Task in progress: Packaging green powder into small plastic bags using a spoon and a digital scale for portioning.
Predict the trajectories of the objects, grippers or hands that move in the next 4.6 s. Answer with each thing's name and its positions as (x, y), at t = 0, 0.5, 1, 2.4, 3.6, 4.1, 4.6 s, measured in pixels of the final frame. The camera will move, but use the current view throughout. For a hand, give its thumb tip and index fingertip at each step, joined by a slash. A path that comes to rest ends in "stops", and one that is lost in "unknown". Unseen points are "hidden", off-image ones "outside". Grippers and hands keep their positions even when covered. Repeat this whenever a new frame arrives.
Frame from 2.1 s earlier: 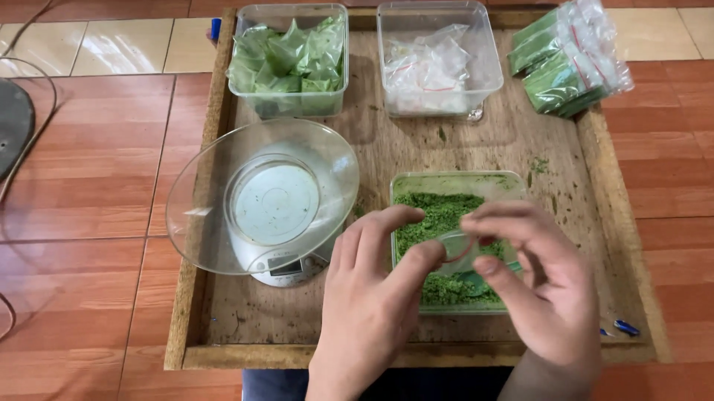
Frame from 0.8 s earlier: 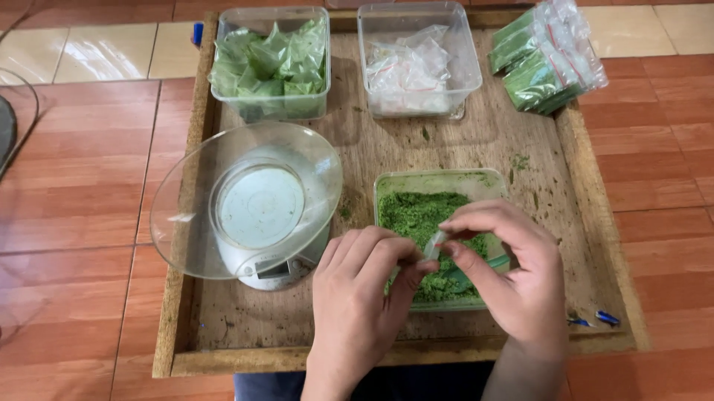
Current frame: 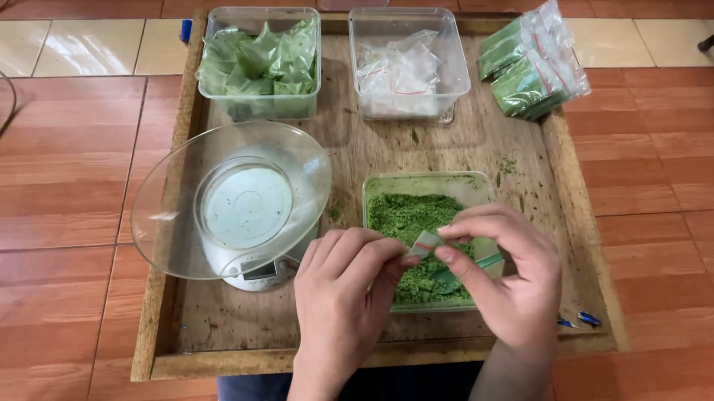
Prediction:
small clear zip bag with red seal: (424, 246) (429, 248) (427, 245) (437, 236) (433, 243) (410, 257) (413, 291)
left hand: (412, 252)/(401, 254) (409, 256)/(411, 244) (407, 253)/(408, 243) (405, 258)/(393, 233) (393, 255)/(381, 245) (419, 297)/(371, 225) (442, 319)/(434, 263)
right hand: (437, 244)/(443, 234) (435, 245)/(443, 245) (436, 244)/(446, 243) (464, 251)/(474, 241) (465, 253)/(471, 242) (442, 271)/(447, 257) (442, 318)/(443, 300)

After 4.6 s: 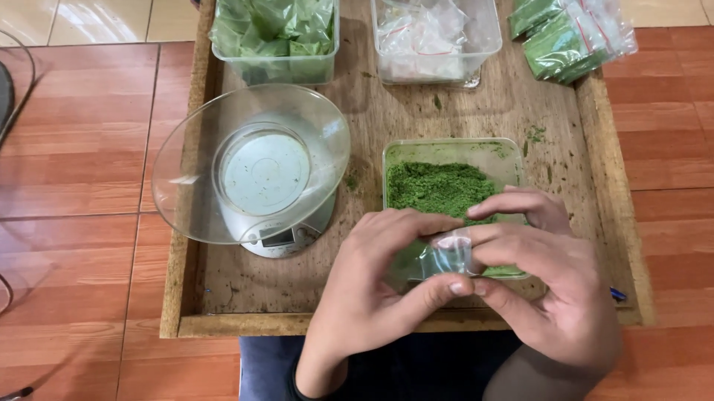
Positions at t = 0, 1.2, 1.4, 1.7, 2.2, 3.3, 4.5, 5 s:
small clear zip bag with red seal: (435, 257) (404, 231) (407, 242) (387, 229) (399, 224) (452, 226) (426, 205) (451, 221)
green plastic spoon: hidden (503, 216) (495, 193) hidden hidden (534, 191) (474, 223) (532, 186)
left hand: (467, 285)/(458, 229) (432, 266)/(407, 204) (438, 281)/(420, 215) (414, 264)/(397, 197) (425, 241)/(407, 199) (481, 235)/(454, 196) (453, 224)/(418, 175) (474, 236)/(454, 191)
right hand: (466, 285)/(466, 267) (522, 220)/(519, 215) (512, 189)/(511, 186) (450, 217)/(455, 212) (486, 201)/(488, 199) (504, 194)/(495, 170) (484, 219)/(484, 214) (559, 164)/(548, 172)

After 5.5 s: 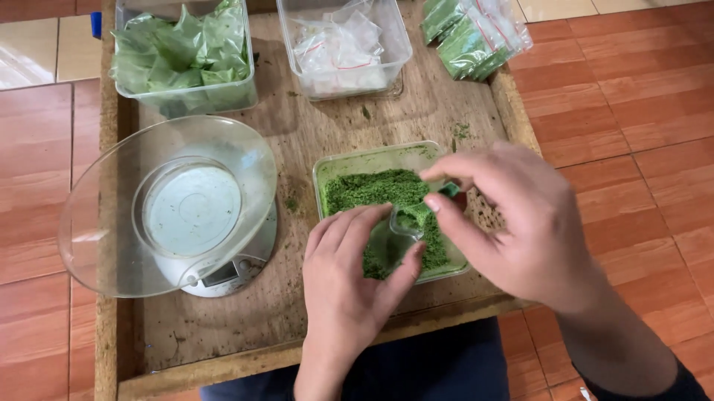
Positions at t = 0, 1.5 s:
small clear zip bag with red seal: (394, 234) (366, 215)
green plastic spoon: (437, 197) (443, 214)
left hand: (421, 246)/(392, 210) (387, 232)/(358, 193)
right hand: (429, 192)/(427, 178) (440, 211)/(434, 208)

